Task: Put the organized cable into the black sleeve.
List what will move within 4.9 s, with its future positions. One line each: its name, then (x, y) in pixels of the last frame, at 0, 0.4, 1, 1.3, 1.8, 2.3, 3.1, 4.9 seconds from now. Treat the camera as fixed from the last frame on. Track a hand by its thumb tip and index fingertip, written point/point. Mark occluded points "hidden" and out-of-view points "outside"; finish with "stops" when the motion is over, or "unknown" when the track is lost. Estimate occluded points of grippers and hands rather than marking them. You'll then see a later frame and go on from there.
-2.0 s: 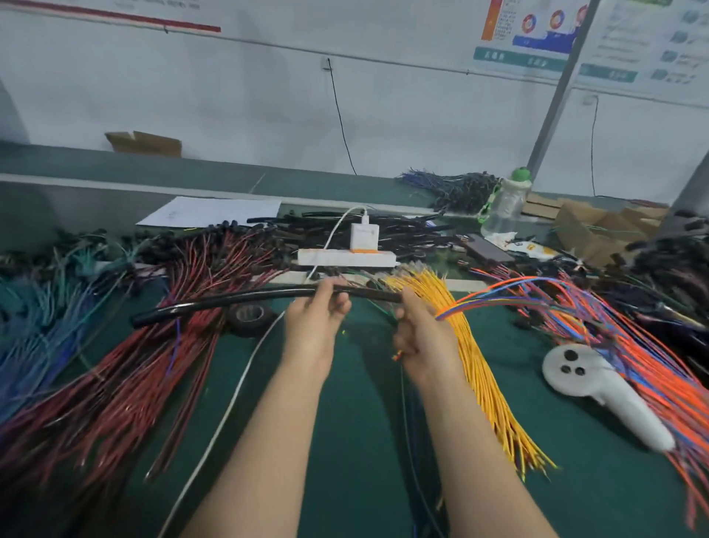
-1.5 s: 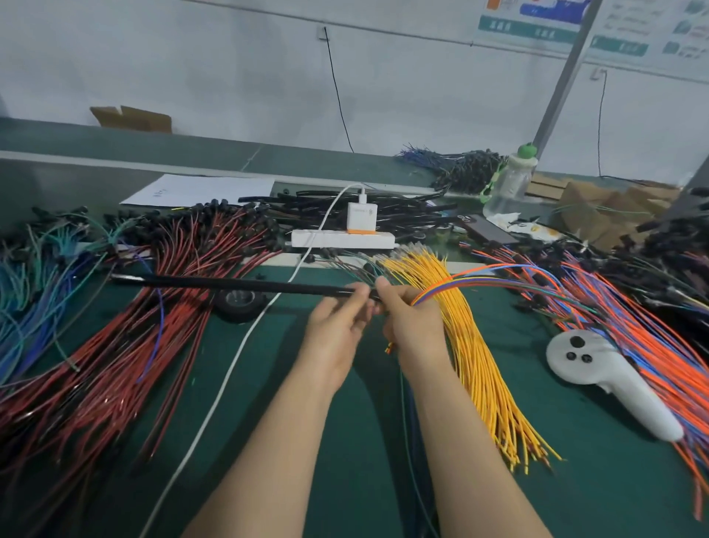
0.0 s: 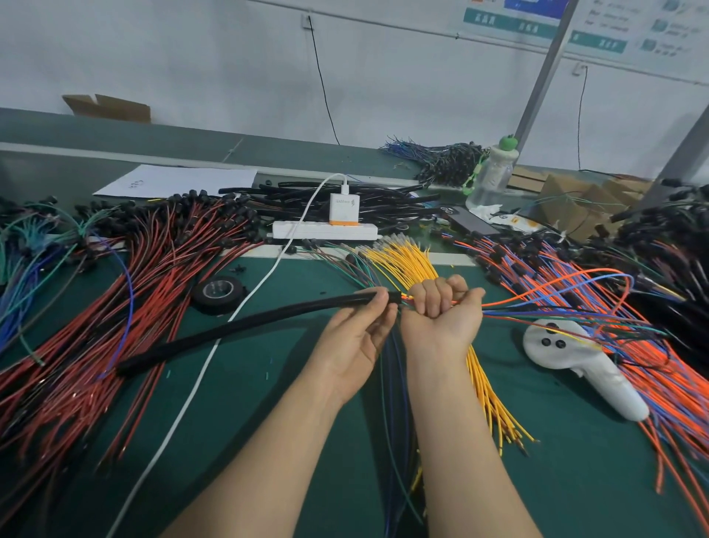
black sleeve: (255, 321) (249, 322) (213, 315) (222, 304) (205, 296) (215, 297) (221, 302) outside
multicolored cable bundle: hidden (511, 311) (467, 288) (469, 292) (441, 295) (415, 295) (409, 291) outside
left hand: (386, 296)/(388, 293) (388, 297)/(388, 291) (374, 286)/(379, 280) (389, 295)/(391, 293) (375, 289)/(382, 289) (373, 285)/(379, 291) (347, 271)/(362, 274) outside

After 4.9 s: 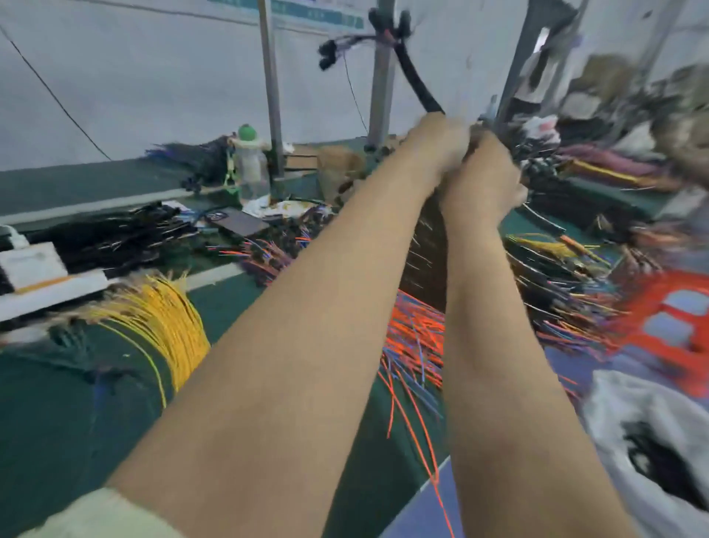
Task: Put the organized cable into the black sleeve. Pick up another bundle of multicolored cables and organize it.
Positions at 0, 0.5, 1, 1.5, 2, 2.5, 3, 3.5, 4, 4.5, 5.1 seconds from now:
black sleeve: (430, 105) (455, 243) hidden hidden hidden hidden hidden hidden hidden hidden hidden
multicolored cable bundle: (382, 37) (365, 182) hidden hidden hidden hidden hidden hidden hidden hidden hidden
multicolored cable bundle: hidden hidden hidden outside outside (23, 445) outside (30, 368) (27, 494) outside outside
left hand: (438, 134)/(438, 143) (338, 197)/(352, 214) outside unknown
right hand: (459, 155)/(462, 143) (371, 195)/(372, 173) outside outside unknown

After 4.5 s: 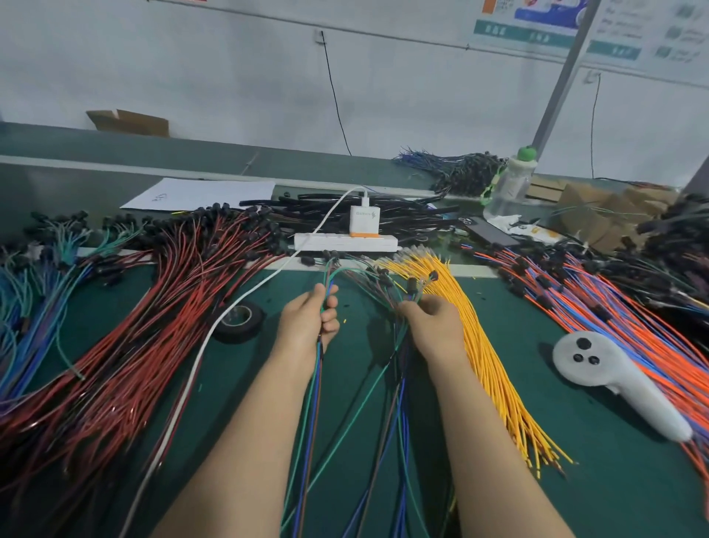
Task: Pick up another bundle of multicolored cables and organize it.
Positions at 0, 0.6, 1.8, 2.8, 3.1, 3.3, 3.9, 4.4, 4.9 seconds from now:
multicolored cable bundle: (317, 366) (306, 373) (348, 302) (418, 347) (416, 366) (417, 361) (382, 366) stops
left hand: (322, 285)/(339, 289) (347, 299)/(359, 313) (361, 184)/(391, 192) (409, 295)/(417, 304) (423, 299)/(419, 297) (431, 302)/(432, 318) (384, 311)/(390, 323) stops
right hand: (403, 302)/(408, 311) (399, 302)/(401, 310) (402, 300)/(412, 318) (417, 285)/(420, 301) (428, 298)/(433, 307) (425, 284)/(417, 293) (396, 291)/(395, 306) (402, 289)/(399, 306) (398, 288)/(399, 300)

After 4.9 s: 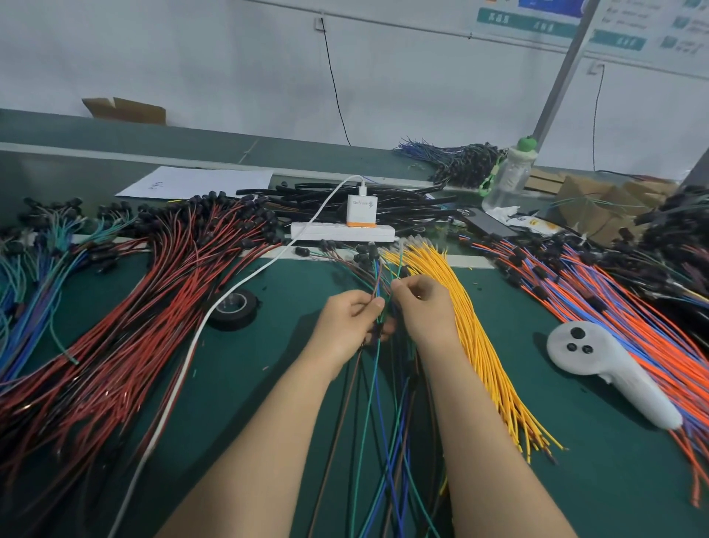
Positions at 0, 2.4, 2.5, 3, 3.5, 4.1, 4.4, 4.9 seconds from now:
multicolored cable bundle: (372, 355) (335, 352) (336, 357) (349, 365) (332, 356) (343, 360) (344, 352) (456, 265)
left hand: (380, 300)/(385, 310) (337, 287)/(338, 295) (343, 290)/(353, 293) (363, 282)/(387, 295) (337, 277)/(350, 280) (344, 284)/(363, 283) (335, 263)/(351, 274) (475, 155)/(496, 157)
right hand: (394, 277)/(394, 289) (328, 161)/(330, 149) (386, 142)/(390, 131) (368, 268)/(378, 265) (450, 308)/(460, 302) (352, 302)/(350, 317) (341, 312)/(347, 325) (557, 300)/(560, 304)

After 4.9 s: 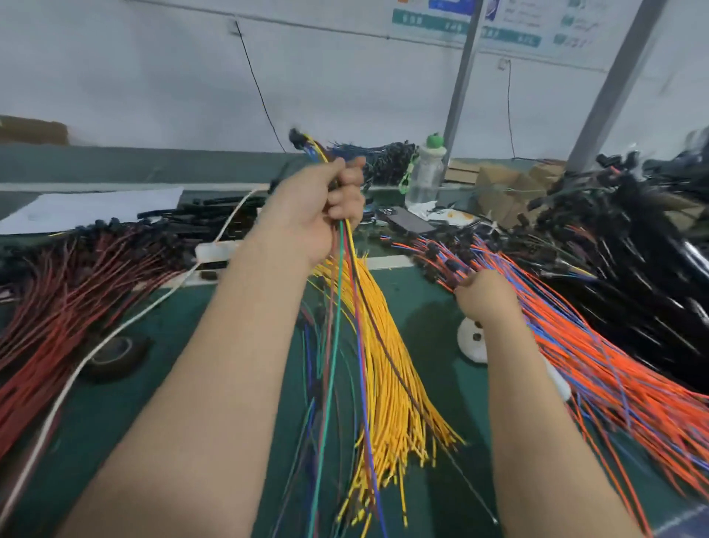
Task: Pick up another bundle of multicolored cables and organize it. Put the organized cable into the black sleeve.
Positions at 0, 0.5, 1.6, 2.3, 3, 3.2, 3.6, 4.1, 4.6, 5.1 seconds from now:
multicolored cable bundle: (346, 277) (404, 321) (301, 253) (332, 249) (405, 245) (386, 252) (412, 244) (428, 207) (439, 214) (450, 209)
black sleeve: hidden hidden hidden hidden hidden hidden hidden hidden (318, 215) (358, 93)
left hand: (348, 164)/(363, 165) (403, 252)/(415, 254) (269, 179)/(275, 177) (300, 252)/(306, 301) (285, 279)/(301, 283) (280, 277)/(292, 275) (296, 280)/(300, 286) (310, 225)/(314, 227) (321, 237)/(319, 222) (352, 94)/(357, 99)
right hand: (464, 292)/(469, 294) (454, 282)/(467, 276) (293, 232)/(307, 269) (402, 154)/(386, 176) (378, 215)/(350, 242) (340, 230)/(309, 264) (376, 219)/(348, 244) (401, 200)/(382, 202) (412, 205)/(394, 205) (422, 196)/(405, 199)

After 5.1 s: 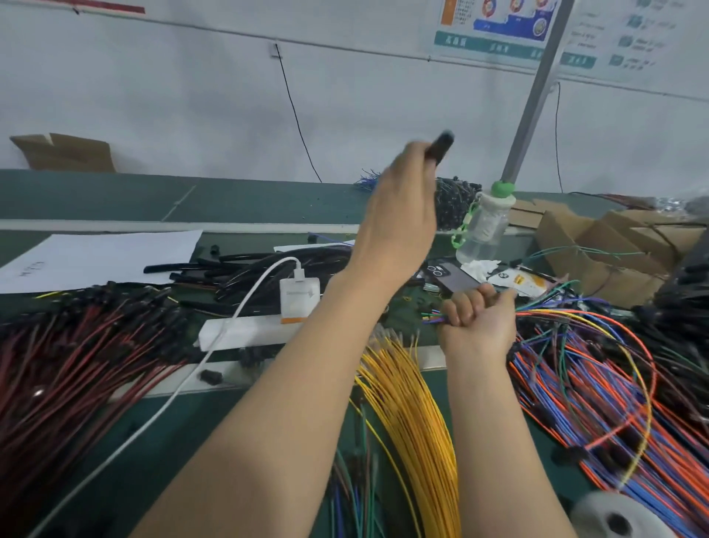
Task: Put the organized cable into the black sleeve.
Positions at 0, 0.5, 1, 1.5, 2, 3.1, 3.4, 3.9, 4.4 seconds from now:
multicolored cable bundle: (554, 313) (485, 415) (428, 433) (555, 485) (555, 488) (562, 487) (564, 488) (572, 489) (575, 487)
black sleeve: (434, 153) outside outside outside outside outside outside outside outside
left hand: (427, 156)/(429, 159) (368, 449)/(341, 475) (339, 507)/(345, 482) (327, 525)/(338, 528) outside outside outside outside outside
right hand: (505, 283)/(485, 291) (377, 433)/(383, 497) (332, 461)/(344, 520) (517, 454)/outside (528, 462)/outside (532, 455)/outside (535, 455)/outside (546, 461)/outside (548, 461)/outside

